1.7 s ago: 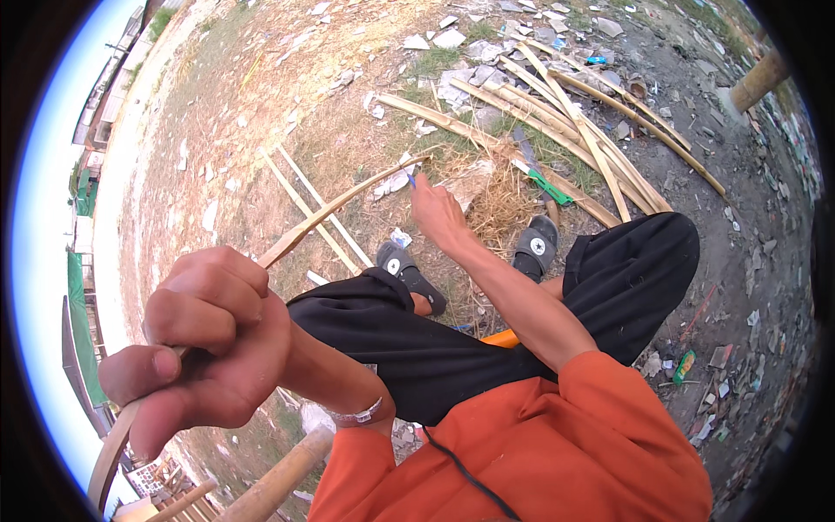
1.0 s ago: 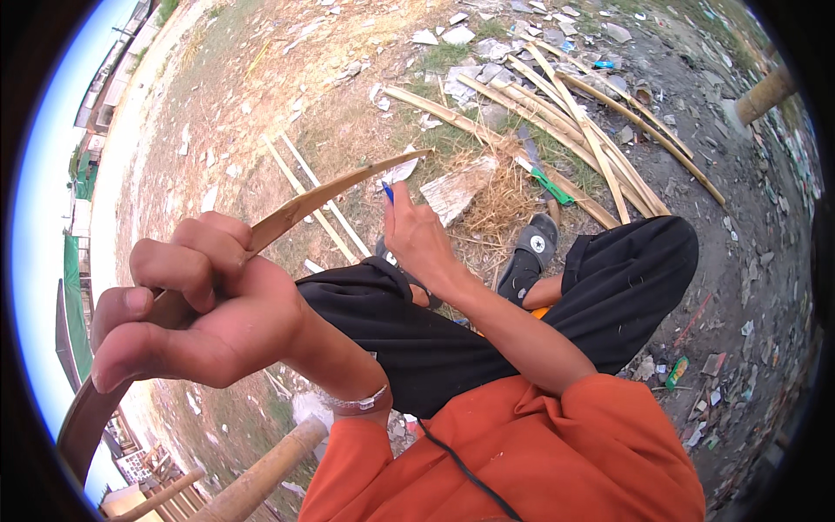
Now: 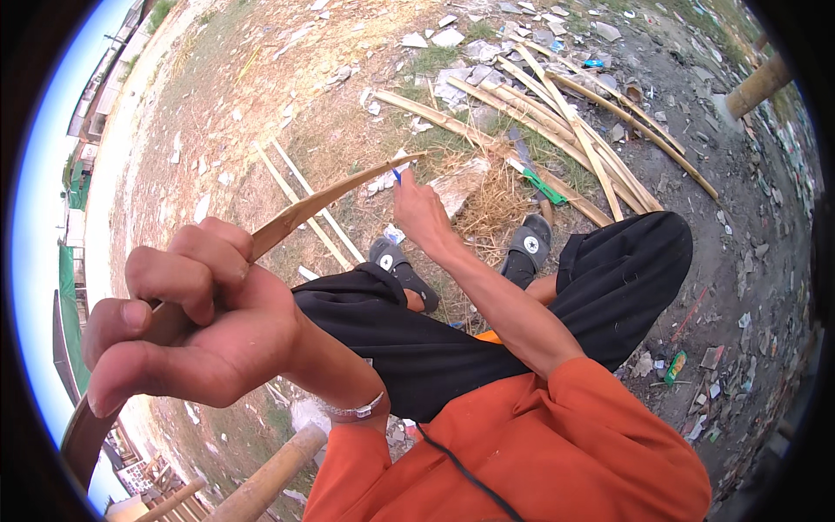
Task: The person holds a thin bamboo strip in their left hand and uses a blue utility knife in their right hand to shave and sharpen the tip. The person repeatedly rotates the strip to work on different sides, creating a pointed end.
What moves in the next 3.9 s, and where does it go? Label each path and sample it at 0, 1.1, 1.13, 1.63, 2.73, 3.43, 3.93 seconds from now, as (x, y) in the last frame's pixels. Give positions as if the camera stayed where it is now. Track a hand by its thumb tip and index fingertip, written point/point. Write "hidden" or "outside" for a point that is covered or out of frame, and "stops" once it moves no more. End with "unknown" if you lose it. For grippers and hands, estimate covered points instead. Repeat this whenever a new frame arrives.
long flat bamboo strip: (278, 227) (288, 213) (286, 217) (304, 197) (287, 205) (295, 217) (286, 229)
blue utility knife: (398, 176) (400, 178) (391, 181) (420, 182) (402, 181) (421, 182) (430, 172)
left hand: (97, 400)/(143, 310) (81, 365)/(134, 301) (80, 366)/(134, 303) (69, 377)/(127, 295) (70, 366)/(122, 290) (132, 453)/(154, 360) (159, 480)/(169, 377)
right hand: (402, 189)/(410, 187) (400, 192)/(406, 189) (400, 194)/(406, 190) (411, 193)/(418, 190) (400, 194)/(406, 193) (420, 184)/(428, 185) (426, 181)/(432, 183)

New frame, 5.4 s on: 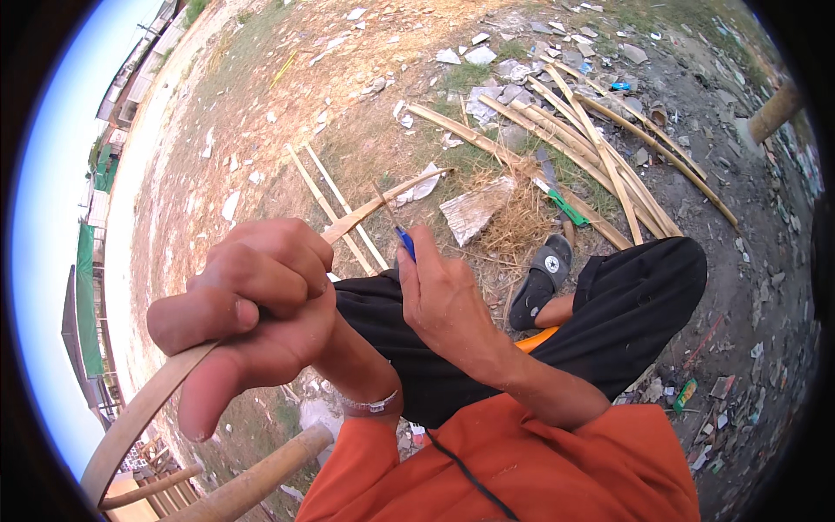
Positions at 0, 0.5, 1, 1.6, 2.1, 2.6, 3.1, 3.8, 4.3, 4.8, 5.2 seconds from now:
long flat bamboo strip: (333, 232) (344, 226) (347, 226) (335, 229) (322, 226) (330, 228) (314, 268) (293, 238) (293, 237) (292, 224) (307, 227)
blue utility knife: (406, 241) (422, 225) (414, 219) (432, 203) (429, 195) (446, 198) (422, 261) (391, 226) (394, 218) (375, 234) (389, 222)
left hand: (197, 430)/(225, 307) (203, 426)/(233, 301) (193, 420)/(238, 302) (186, 423)/(234, 309) (166, 424)/(211, 323) (213, 458)/(230, 363) (235, 467)/(250, 388) (180, 419)/(205, 342) (176, 425)/(203, 342) (177, 426)/(209, 332) (184, 432)/(212, 339)
right hand: (399, 261)/(410, 249) (420, 249)/(428, 236) (416, 237)/(425, 227) (428, 215)/(435, 209) (437, 205)/(444, 202) (446, 208)/(452, 210) (418, 257)/(426, 268) (390, 230)/(406, 243) (392, 228)/(408, 244) (372, 250)/(394, 262) (391, 225)/(408, 240)

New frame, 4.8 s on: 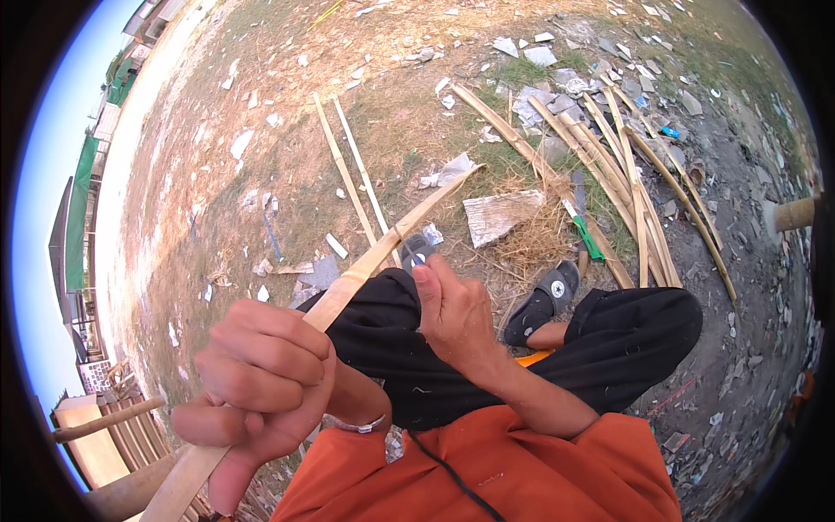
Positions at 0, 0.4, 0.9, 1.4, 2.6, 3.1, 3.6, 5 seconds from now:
long flat bamboo strip: (351, 279) (368, 281) (374, 279) (371, 281) (338, 266) (304, 309) (285, 311) (367, 365)
blue utility knife: (417, 260) (429, 240) (461, 206) (473, 189) (350, 332) (499, 295) (413, 250) (448, 259)
left hand: (229, 506)/(253, 414) (240, 514)/(258, 423) (246, 512)/(260, 421) (238, 509)/(256, 422) (135, 398)/(183, 321) (147, 396)/(191, 318) (154, 408)/(192, 345) (243, 492)/(281, 429)
right hand: (413, 281)/(430, 292) (432, 247)/(443, 262) (464, 208)/(471, 223) (475, 194)/(479, 206) (418, 364)/(435, 342) (499, 312)/(506, 299) (415, 273)/(424, 266) (447, 275)/(455, 269)

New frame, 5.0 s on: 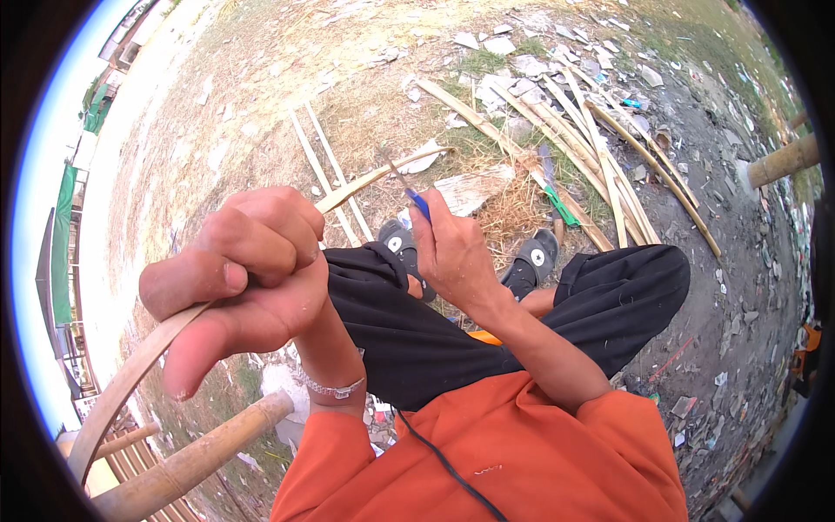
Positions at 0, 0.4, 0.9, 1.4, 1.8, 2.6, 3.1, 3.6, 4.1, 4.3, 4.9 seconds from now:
long flat bamboo strip: (330, 201) (341, 206) (337, 204) (315, 196) (315, 201) (333, 200) (347, 200) (347, 205) (358, 213) (360, 212) (377, 216)
blue utility knife: (419, 202) (415, 201) (424, 186) (415, 177) (418, 172) (450, 168) (460, 180) (391, 223) (400, 219) (397, 217) (409, 207)
left hand: (177, 389)/(230, 275) (173, 390)/(219, 282) (161, 380)/(201, 277) (131, 348)/(181, 265) (139, 356)/(184, 267) unknown
right hand: (420, 217)/(428, 213) (418, 209)/(428, 205) (429, 197)/(439, 196) (423, 192)/(431, 189) (437, 190)/(440, 186) (453, 188)/(458, 185) (459, 193)/(464, 193) (399, 246)/(410, 243) (407, 239)/(416, 231) (406, 241)/(411, 236) (425, 232)/(430, 225)

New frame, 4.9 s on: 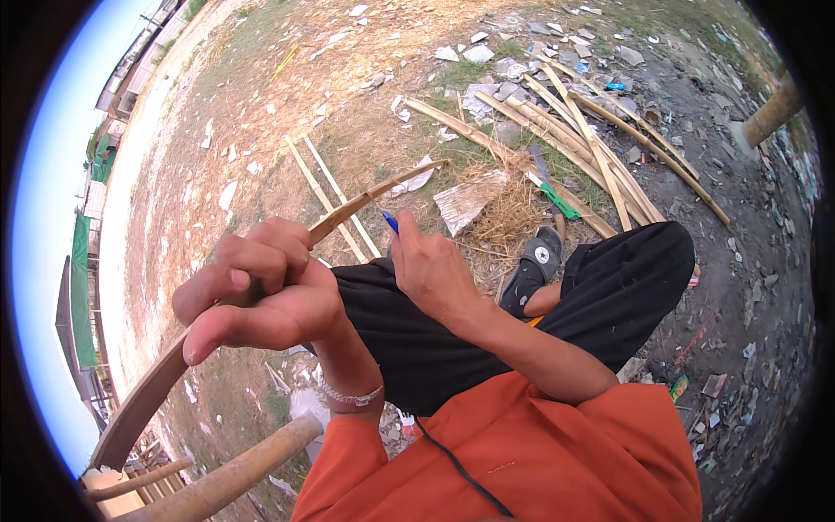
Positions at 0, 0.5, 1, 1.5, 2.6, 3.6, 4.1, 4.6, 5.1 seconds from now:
long flat bamboo strip: (326, 226) (321, 225) (321, 221) (319, 226) (318, 216) (329, 214) (309, 214) (313, 222) (314, 226)
blue utility knife: (390, 222) (385, 219) (405, 210) (383, 218) (395, 214) (439, 208) (410, 192) (426, 193) (413, 185)
left hand: (186, 359)/(229, 274) (174, 348)/(218, 269) (166, 345)/(210, 263) (162, 334)/(214, 271) (160, 345)/(207, 272) (173, 365)/(212, 283) (153, 346)/(194, 273) (159, 359)/(203, 291) (168, 369)/(208, 290)
right hand: (408, 242)/(412, 236) (405, 229)/(410, 222) (406, 229)/(415, 226) (398, 238)/(403, 232) (401, 222)/(411, 221) (437, 216)/(445, 216) (423, 208)/(427, 204) (431, 200)/(436, 199) (433, 197)/(436, 194)

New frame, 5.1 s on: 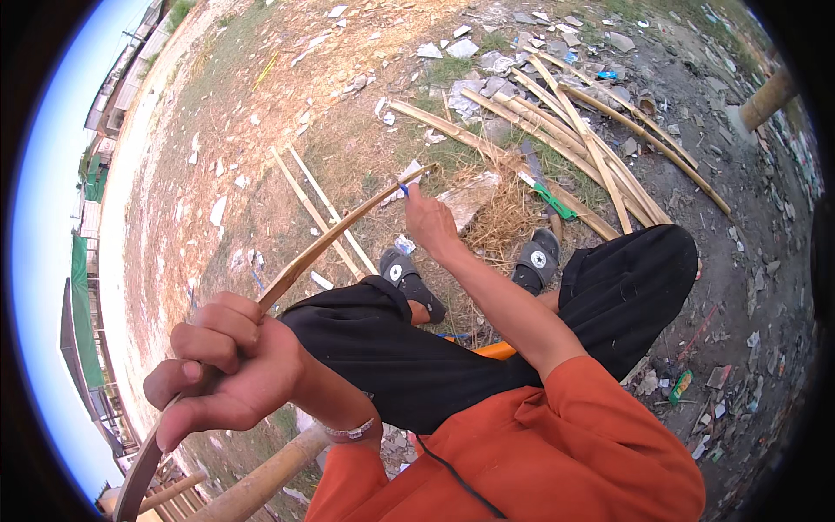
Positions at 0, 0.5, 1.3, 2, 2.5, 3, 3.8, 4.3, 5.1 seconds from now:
long flat bamboo strip: (286, 278) (304, 293) (312, 269) (307, 268) (303, 266) (299, 276) (310, 287) (242, 289) (274, 297)
blue utility knife: (404, 189) (403, 215) (438, 193) (437, 193) (453, 200) (421, 182) (433, 183) (432, 168) (384, 247)
left hand: (165, 436)/(186, 365) (223, 486)/(245, 402) (208, 474)/(232, 390) (171, 436)/(198, 358) (187, 450)/(197, 361) (196, 462)/(212, 378) (222, 476)/(244, 395) (147, 385)/(173, 324) (188, 447)/(208, 373)
right hand: (426, 201)/(429, 198) (409, 222)/(418, 223) (438, 204)/(445, 202) (435, 214)/(441, 211) (449, 207)/(457, 208) (433, 191)/(435, 187) (442, 197)/(443, 191) (423, 177)/(423, 183) (392, 272)/(399, 263)

